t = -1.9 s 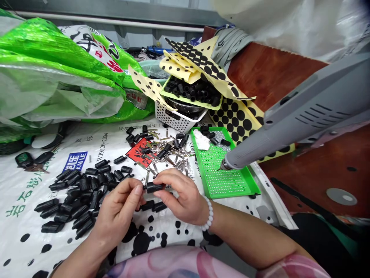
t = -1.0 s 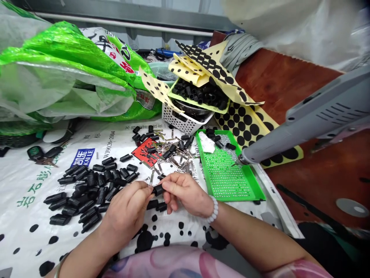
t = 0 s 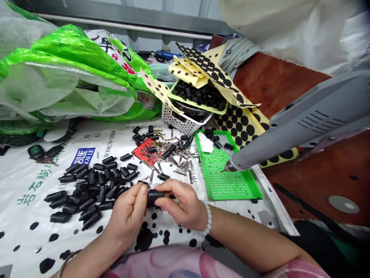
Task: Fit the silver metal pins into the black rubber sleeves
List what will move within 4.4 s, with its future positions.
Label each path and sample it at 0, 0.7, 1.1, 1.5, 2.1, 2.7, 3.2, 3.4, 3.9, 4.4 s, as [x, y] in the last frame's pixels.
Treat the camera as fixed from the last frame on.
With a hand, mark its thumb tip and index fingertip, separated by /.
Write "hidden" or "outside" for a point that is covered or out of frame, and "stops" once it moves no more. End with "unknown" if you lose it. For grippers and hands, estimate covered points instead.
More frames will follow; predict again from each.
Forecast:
black rubber sleeve: [155, 195] [158, 184] [157, 186] [159, 187] [160, 191] [160, 191] [160, 191] [160, 191] [160, 191] hidden
black rubber sleeve: hidden hidden hidden hidden hidden hidden [154, 149] [154, 154] [163, 168] [167, 174]
left hand: [147, 188]/[144, 207] [145, 186]/[146, 192] [155, 190]/[158, 180] [157, 191]/[160, 186] [152, 183]/[154, 178] [167, 150]/[166, 149] [162, 153]/[161, 147] [163, 156]/[161, 151] [165, 173]/[165, 161] [167, 180]/[166, 164]
right hand: [158, 203]/[155, 193] [160, 188]/[159, 180] [159, 189]/[157, 185] [193, 156]/[193, 156] [193, 156]/[196, 157] [191, 154]/[194, 158] [189, 153]/[190, 155] [179, 152]/[180, 153] [175, 166]/[169, 165] [181, 167]/[173, 162]

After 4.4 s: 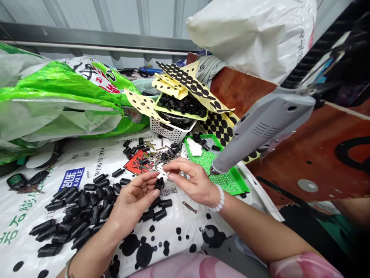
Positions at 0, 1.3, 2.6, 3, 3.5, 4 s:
black rubber sleeve: [160, 184] [160, 193] [158, 191] [155, 192] [158, 191] [159, 198]
left hand: [160, 190]/[158, 174] [159, 199]/[164, 185] [151, 190]/[144, 205] [149, 189]/[146, 207] [151, 187]/[148, 207] [151, 194]/[150, 210]
right hand: [170, 175]/[163, 171] [168, 191]/[169, 195] [163, 197]/[155, 188] [161, 196]/[152, 188] [162, 197]/[156, 187] [162, 194]/[159, 200]

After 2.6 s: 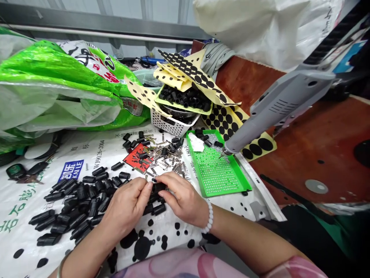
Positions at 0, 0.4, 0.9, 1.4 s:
left hand: [150, 185]/[143, 199] [148, 184]/[145, 202] [150, 182]/[147, 202] [150, 189]/[148, 205]
right hand: [163, 192]/[155, 183] [161, 191]/[152, 183] [162, 192]/[155, 182] [161, 189]/[158, 195]

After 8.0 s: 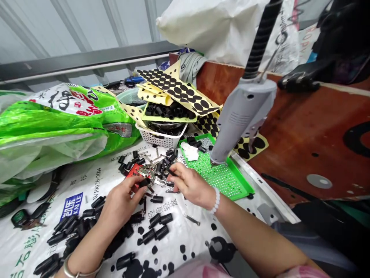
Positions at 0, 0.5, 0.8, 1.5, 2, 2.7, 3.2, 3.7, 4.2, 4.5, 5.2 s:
black rubber sleeve: [144, 182] [155, 192] [154, 194] [154, 198] [153, 203] [150, 222] [157, 205] [152, 205] [153, 203] [153, 203] [147, 216]
left hand: [145, 187]/[143, 180] [155, 197]/[153, 189] [152, 200]/[150, 192] [152, 205]/[151, 197] [152, 209]/[153, 202] [147, 222]/[152, 225] [159, 212]/[156, 205] [148, 211]/[146, 200] [146, 210]/[146, 206] [145, 208]/[143, 207] [144, 211]/[141, 222]
right hand: [171, 178]/[165, 172] [169, 188]/[162, 184] [166, 189]/[162, 188] [162, 196]/[159, 198] [161, 199]/[163, 202] [158, 220]/[158, 224] [158, 202]/[154, 197] [155, 212]/[151, 205] [159, 205]/[150, 200] [155, 208]/[150, 201] [159, 212]/[145, 215]

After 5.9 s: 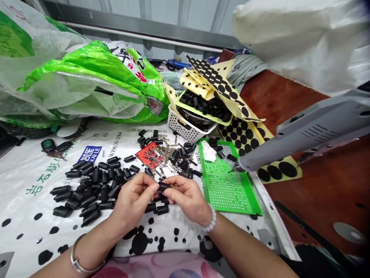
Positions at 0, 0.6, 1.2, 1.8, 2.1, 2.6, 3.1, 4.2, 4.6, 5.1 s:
black rubber sleeve: [163, 187] [146, 197] [142, 188] hidden hidden hidden hidden hidden hidden hidden
black rubber sleeve: hidden hidden hidden [149, 140] [163, 164] [171, 176] [165, 184] [154, 184] [139, 192] hidden
small dark pin insert: hidden hidden hidden [187, 163] [179, 169] [179, 178] hidden hidden hidden hidden
left hand: [160, 185]/[155, 191] [143, 194]/[135, 200] [131, 182]/[128, 184] [150, 145]/[146, 145] [163, 161]/[163, 161] [170, 176]/[169, 175] [165, 187]/[162, 182] [152, 182]/[152, 183] [138, 195]/[136, 189] [141, 162]/[137, 157]
right hand: [164, 191]/[161, 185] [175, 177]/[173, 167] [200, 169]/[195, 174] [190, 168]/[184, 164] [183, 176]/[178, 169] [179, 181]/[176, 178] [176, 184]/[173, 184] [183, 177]/[181, 166] [194, 176]/[193, 179] [197, 180]/[192, 185]

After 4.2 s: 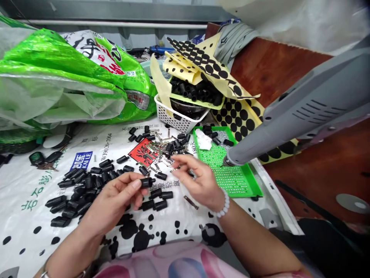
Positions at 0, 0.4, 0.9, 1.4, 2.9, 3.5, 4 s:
black rubber sleeve: [146, 182] [135, 192] hidden hidden hidden hidden hidden
black rubber sleeve: hidden hidden hidden [137, 138] [159, 177] [154, 181] [155, 187]
left hand: [143, 182]/[145, 182] [133, 195]/[132, 189] [132, 162]/[129, 157] [146, 141]/[144, 139] [157, 179]/[155, 176] [153, 181]/[150, 181] [151, 180]/[146, 192]
right hand: [175, 172]/[172, 160] [190, 168]/[190, 171] [194, 171]/[190, 176] [193, 169]/[189, 177] [169, 179]/[168, 182] [163, 185]/[164, 189] [161, 190]/[160, 192]

